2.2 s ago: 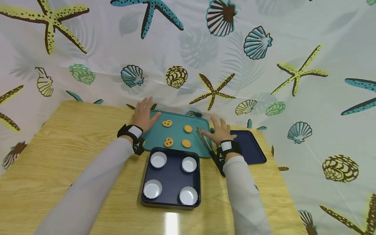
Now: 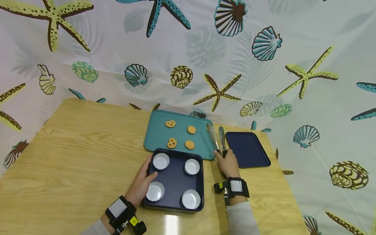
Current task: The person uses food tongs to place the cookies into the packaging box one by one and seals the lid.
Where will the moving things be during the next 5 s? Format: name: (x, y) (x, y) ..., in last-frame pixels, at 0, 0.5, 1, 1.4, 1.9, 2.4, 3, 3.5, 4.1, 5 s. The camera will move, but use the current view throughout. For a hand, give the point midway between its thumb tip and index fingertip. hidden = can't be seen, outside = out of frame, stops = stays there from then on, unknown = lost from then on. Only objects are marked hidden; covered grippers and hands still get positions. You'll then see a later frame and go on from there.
metal tongs with black handles: (220, 146) (205, 140) (205, 144) (204, 143) (206, 141) (204, 142) (204, 143) (201, 142) (177, 165) (174, 165)
plain round cookie: (192, 130) (192, 130) (192, 130) (192, 130) (192, 133) (196, 131) (195, 133) (187, 127) (160, 157) (158, 163)
right hand: (221, 148) (209, 144) (208, 145) (208, 145) (210, 143) (209, 144) (209, 145) (207, 144) (189, 164) (186, 165)

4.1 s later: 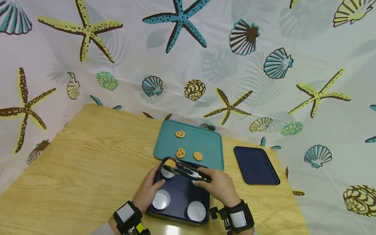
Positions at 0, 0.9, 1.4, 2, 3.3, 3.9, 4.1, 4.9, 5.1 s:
metal tongs with black handles: (189, 172) (187, 172) (190, 169) (201, 149) (192, 139) (193, 141) (195, 140) (217, 166) (220, 176)
pretzel-shaped cookie: (180, 134) (180, 134) (180, 134) (180, 134) (180, 134) (182, 135) (182, 134) (195, 153) (198, 162)
right hand: (198, 173) (195, 174) (199, 171) (207, 152) (195, 145) (198, 144) (200, 143) (221, 169) (225, 177)

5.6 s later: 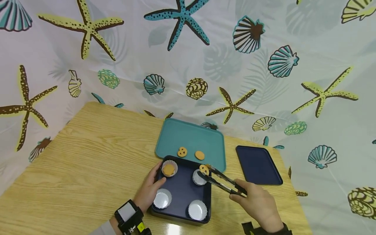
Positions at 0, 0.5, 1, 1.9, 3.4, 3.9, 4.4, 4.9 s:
metal tongs with black handles: (226, 182) (225, 182) (224, 182) (223, 164) (216, 165) (218, 159) (209, 181) (194, 197)
pretzel-shaped cookie: (204, 170) (197, 177) stops
plain round cookie: (200, 155) (200, 155) (200, 155) (200, 155) (199, 153) (200, 144) (181, 171) (166, 195)
right hand: (230, 185) (229, 185) (227, 184) (227, 168) (220, 168) (222, 162) (214, 181) (204, 195)

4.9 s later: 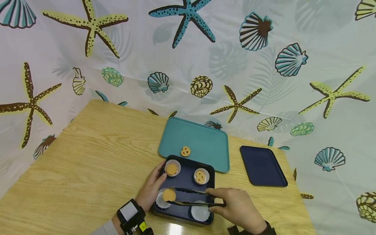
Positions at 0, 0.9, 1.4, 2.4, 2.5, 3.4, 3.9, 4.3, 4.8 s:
metal tongs with black handles: (197, 198) (191, 200) (206, 179) (210, 156) (209, 156) (204, 154) (206, 153) (209, 151) (224, 175)
pretzel-shaped cookie: (185, 151) (185, 151) (185, 151) (185, 151) (185, 151) (187, 150) (189, 147) (190, 143) (196, 164)
right hand: (207, 196) (201, 198) (213, 181) (216, 159) (215, 159) (210, 155) (212, 154) (215, 154) (229, 177)

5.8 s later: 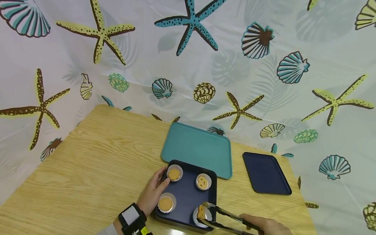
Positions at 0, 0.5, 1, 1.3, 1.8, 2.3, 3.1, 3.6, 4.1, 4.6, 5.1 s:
metal tongs with black handles: (231, 221) (231, 220) (233, 204) (241, 182) (236, 178) (234, 178) (236, 189) stops
navy square box lid: (267, 173) (267, 173) (267, 173) (267, 173) (267, 173) (267, 173) (267, 173) (267, 172) (269, 173) (271, 145) (238, 168)
right hand: (240, 221) (240, 220) (239, 204) (243, 186) (240, 183) (235, 184) (250, 171) (249, 173) (252, 173) (268, 156) (256, 176)

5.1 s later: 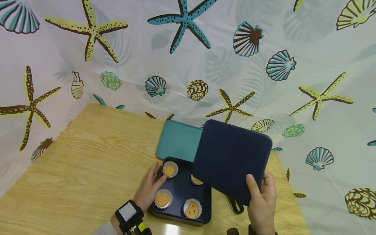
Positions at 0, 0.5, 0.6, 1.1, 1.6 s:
navy square box lid: (231, 161) (192, 187) (191, 187) (185, 190) (185, 190)
right hand: (248, 169) (219, 178) (217, 179) (209, 182) (208, 182)

